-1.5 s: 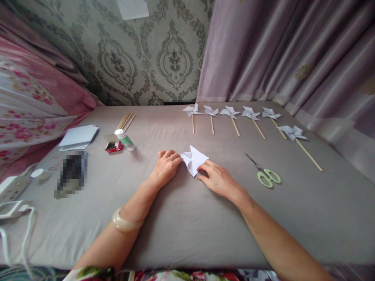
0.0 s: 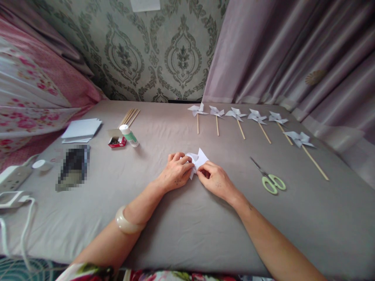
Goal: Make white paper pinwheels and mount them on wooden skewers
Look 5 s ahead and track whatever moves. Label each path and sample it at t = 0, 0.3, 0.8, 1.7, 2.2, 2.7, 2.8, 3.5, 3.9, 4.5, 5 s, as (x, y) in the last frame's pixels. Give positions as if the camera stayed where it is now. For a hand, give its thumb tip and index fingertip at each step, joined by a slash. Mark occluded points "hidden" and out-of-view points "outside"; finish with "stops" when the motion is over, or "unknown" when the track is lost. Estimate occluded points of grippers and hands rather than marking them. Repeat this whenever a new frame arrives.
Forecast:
left hand: (191, 170)/(195, 168) (192, 169)/(194, 170) (193, 169)/(195, 169) (193, 170)/(197, 170) (192, 170)/(197, 170) (192, 171)/(196, 170) (192, 171)/(196, 170) (191, 168)/(195, 168) (185, 160)/(188, 159) (186, 160)/(189, 159) (193, 168)/(189, 165)
right hand: (199, 172)/(198, 176) (200, 169)/(198, 172) (202, 166)/(200, 168) (201, 165)/(200, 167) (201, 165)/(200, 167) (202, 165)/(198, 164) (202, 165)/(197, 163) (201, 166)/(196, 168) (198, 163)/(199, 169) (199, 162)/(199, 164) (218, 157)/(212, 154)

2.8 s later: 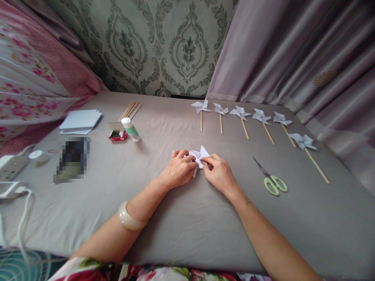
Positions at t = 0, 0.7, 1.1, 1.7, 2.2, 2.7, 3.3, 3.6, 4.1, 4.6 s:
left hand: (194, 168)/(198, 168) (194, 166)/(197, 166) (188, 157)/(191, 157) (189, 157)/(192, 157) (195, 165)/(192, 163) (186, 158)/(190, 157) (185, 154)/(190, 153) (186, 157)/(190, 155) (192, 167)/(196, 164) (197, 164)/(196, 165)
right hand: (205, 163)/(199, 161) (203, 164)/(198, 166) (201, 161)/(202, 167) (202, 160)/(202, 162) (221, 156)/(214, 152) (221, 169)/(214, 161) (208, 176)/(203, 172) (206, 174)/(203, 173) (202, 173)/(203, 176) (204, 170)/(204, 175)

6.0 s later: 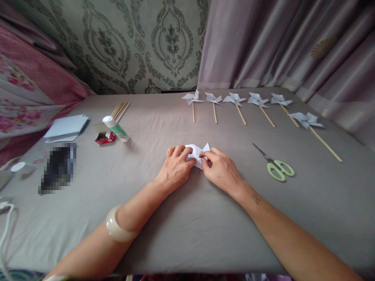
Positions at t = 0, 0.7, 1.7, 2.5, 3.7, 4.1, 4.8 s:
left hand: (192, 163)/(194, 163) (192, 165)/(195, 164) (193, 166)/(197, 166) (192, 165)/(202, 146) (196, 167)/(198, 166) (192, 164)/(194, 163) (194, 164)/(195, 163)
right hand: (204, 159)/(199, 158) (202, 160)/(196, 161) (220, 152)/(212, 148) (220, 159)/(214, 159) (211, 165)/(206, 164) (205, 166)/(203, 170) (200, 168)/(200, 171)

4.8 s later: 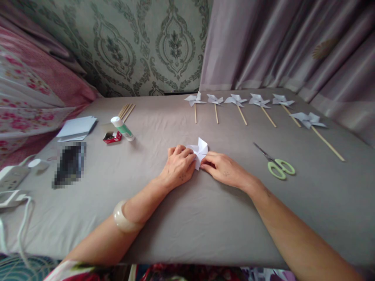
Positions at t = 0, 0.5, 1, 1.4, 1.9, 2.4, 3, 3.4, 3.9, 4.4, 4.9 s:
left hand: (196, 162)/(196, 161) (195, 162)/(197, 162) (195, 162)/(197, 162) (195, 162)/(197, 162) (195, 162)/(200, 160) (196, 163)/(200, 161) (196, 163)/(200, 160) (195, 163)/(199, 162) (182, 149)/(186, 147) (178, 147)/(183, 146) (176, 146)/(181, 145)
right hand: (201, 166)/(201, 169) (203, 158)/(201, 161) (202, 155)/(201, 155) (203, 154)/(202, 154) (202, 153)/(201, 154) (202, 154)/(200, 156) (201, 155)/(198, 156) (203, 157)/(198, 157) (202, 157)/(201, 159) (200, 156)/(201, 160) (205, 155)/(198, 155)

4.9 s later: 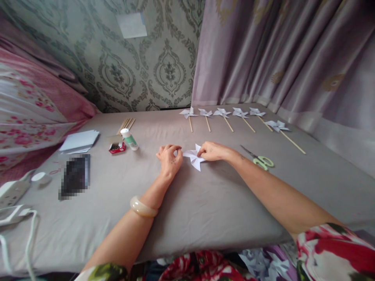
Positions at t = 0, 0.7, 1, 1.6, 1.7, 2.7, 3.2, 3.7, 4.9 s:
white folded paper pinwheel: (196, 158) (197, 157) (197, 158) (198, 153) (201, 151) (199, 158) stops
green and white glue stick: (129, 140) (129, 140) (129, 140) (129, 140) (129, 140) (129, 140) (127, 139) (181, 140) (213, 147)
left hand: (179, 150)/(183, 150) (180, 151)/(184, 150) (183, 150)/(186, 150) (183, 143)/(182, 146) (184, 143)/(185, 147) (182, 147)/(182, 152) (133, 139)/(125, 139) (191, 146)/(185, 144) (202, 167)/(199, 168)
right hand: (204, 157)/(197, 159) (209, 161)/(201, 159) (206, 164)/(202, 165) (213, 154)/(206, 155) (216, 152)/(210, 153) (212, 159)/(208, 159) (220, 157)/(211, 156) (216, 153)/(211, 150) (212, 148)/(214, 142)

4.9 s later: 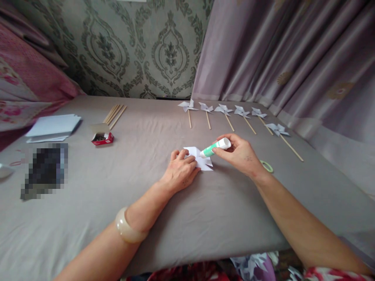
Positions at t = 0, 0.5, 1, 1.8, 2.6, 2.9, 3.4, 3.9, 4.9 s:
green and white glue stick: (214, 148) (205, 149) (200, 149) (197, 148) (201, 149) (199, 151) (198, 151) (213, 132) (127, 125)
left hand: (200, 169)/(196, 169) (200, 168)/(196, 170) (199, 168)/(196, 170) (199, 168)/(195, 170) (199, 168)/(195, 170) (199, 168)/(195, 170) (198, 168)/(195, 170) (200, 165)/(199, 162) (135, 130)/(132, 126)
right hand: (213, 149)/(216, 142) (202, 152)/(200, 144) (197, 153)/(194, 145) (196, 152)/(192, 147) (200, 154)/(193, 147) (199, 154)/(192, 149) (199, 154)/(191, 150) (221, 130)/(222, 128) (218, 148)/(216, 150)

